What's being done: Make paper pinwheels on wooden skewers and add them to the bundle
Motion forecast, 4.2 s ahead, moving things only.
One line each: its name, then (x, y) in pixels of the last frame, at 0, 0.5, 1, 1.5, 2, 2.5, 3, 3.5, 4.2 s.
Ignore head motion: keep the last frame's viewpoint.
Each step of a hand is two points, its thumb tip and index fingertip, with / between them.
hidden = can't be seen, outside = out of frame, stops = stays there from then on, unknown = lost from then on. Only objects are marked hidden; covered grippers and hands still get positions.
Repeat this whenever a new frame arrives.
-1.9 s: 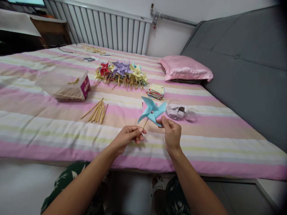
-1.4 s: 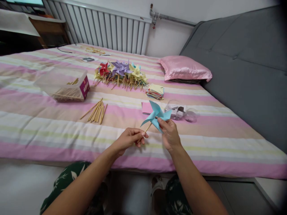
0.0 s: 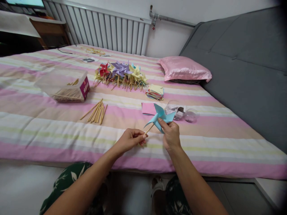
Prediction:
light blue paper pinwheel on a skewer: (158, 118) (158, 118) (158, 118) (136, 103) (133, 103) (143, 105) (146, 107) (152, 111) (155, 116)
left hand: (149, 136)/(149, 138) (149, 136)/(149, 138) (148, 136)/(148, 138) (137, 124)/(138, 122) (136, 125)/(135, 124) (141, 128)/(139, 128) (143, 131)/(140, 131) (144, 135)/(142, 135) (145, 137)/(143, 137)
right hand: (158, 118)/(160, 122) (159, 118)/(159, 122) (158, 117)/(158, 119) (156, 118)/(152, 120) (141, 127)/(142, 127) (147, 123)/(147, 121) (153, 119)/(152, 116) (155, 118)/(154, 115) (158, 117)/(155, 116)

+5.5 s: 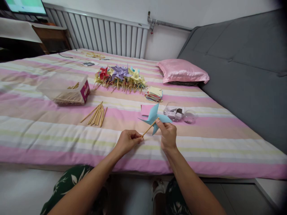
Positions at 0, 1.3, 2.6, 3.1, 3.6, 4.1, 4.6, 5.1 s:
light blue paper pinwheel on a skewer: (155, 119) (148, 113) (155, 119) (157, 122) (160, 125) (160, 124) (153, 116) (138, 106)
left hand: (145, 139)/(143, 140) (142, 132)/(142, 134) (144, 137)/(145, 140) (145, 139)/(146, 142) (146, 140)/(146, 144) (145, 140)/(147, 143) (145, 135)/(144, 137) (138, 127)/(139, 129)
right hand: (156, 120)/(154, 121) (164, 116)/(163, 115) (161, 117)/(165, 111) (166, 117)/(165, 114) (164, 118)/(162, 116) (165, 117)/(164, 114) (160, 119)/(157, 117) (157, 119)/(157, 117)

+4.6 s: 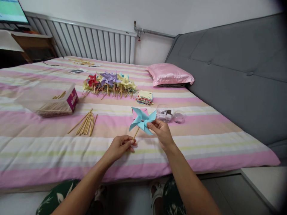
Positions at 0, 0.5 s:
light blue paper pinwheel on a skewer: (142, 121) (127, 112)
left hand: (136, 141)/(136, 143) (128, 134)/(129, 135)

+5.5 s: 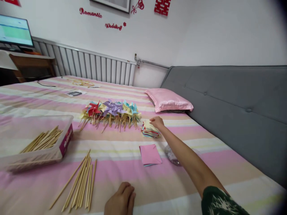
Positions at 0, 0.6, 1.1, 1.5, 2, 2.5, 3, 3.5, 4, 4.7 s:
pink paper square: (150, 154) (151, 156) (159, 178) (162, 185) (163, 181) (164, 180) (166, 179) (178, 169) (151, 210) (131, 201)
thin stack of paper squares with a lavender sheet: (150, 157) (151, 159) (156, 177) (158, 177) (158, 177) (158, 177) (158, 177) (158, 177) (158, 177) hidden
left hand: (130, 190)/(135, 190) (134, 200)/(136, 199) (131, 208)/(132, 202) (137, 205)/(136, 199) (153, 211)/(154, 193) outside/(160, 197) outside/(161, 195) outside/(163, 195) (143, 195)/(147, 185) (130, 191)/(127, 186)
right hand: (150, 122)/(150, 120) (157, 167)/(152, 154) (163, 184)/(156, 177) (160, 195)/(157, 179) (160, 192)/(156, 179) (162, 191)/(158, 178) (167, 177)/(161, 176) (183, 167)/(178, 162) outside unknown

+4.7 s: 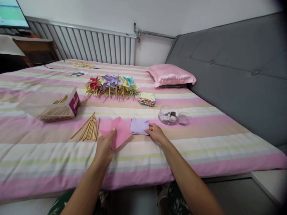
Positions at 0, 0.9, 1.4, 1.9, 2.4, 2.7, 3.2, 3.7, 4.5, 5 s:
pink paper square: (116, 131) (132, 143) (137, 140) (136, 141) (137, 142) (135, 142) (124, 134) (130, 136) (132, 138) (134, 140)
left hand: (117, 129)/(116, 127) (133, 135)/(135, 136) (128, 131)/(131, 136) (133, 136)/(132, 136) (135, 139)/(134, 139) (135, 137)/(134, 138) (121, 132)/(119, 129) (123, 132)/(123, 132) (133, 139)/(135, 139) (135, 142)/(134, 143)

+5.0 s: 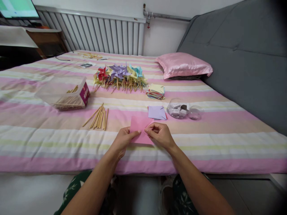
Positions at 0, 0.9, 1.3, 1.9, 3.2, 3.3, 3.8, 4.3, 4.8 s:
left hand: (143, 132)/(142, 133) (144, 131)/(144, 131) (141, 127)/(141, 127) (145, 131)/(145, 132) (143, 130)/(142, 127) (142, 129)/(142, 126) (145, 132)/(143, 133) stops
right hand: (145, 129)/(147, 132) (144, 131)/(146, 133) (144, 129)/(153, 115) (146, 128)/(148, 130) (148, 128)/(151, 113) (147, 128)/(149, 115) (147, 131)/(147, 132) stops

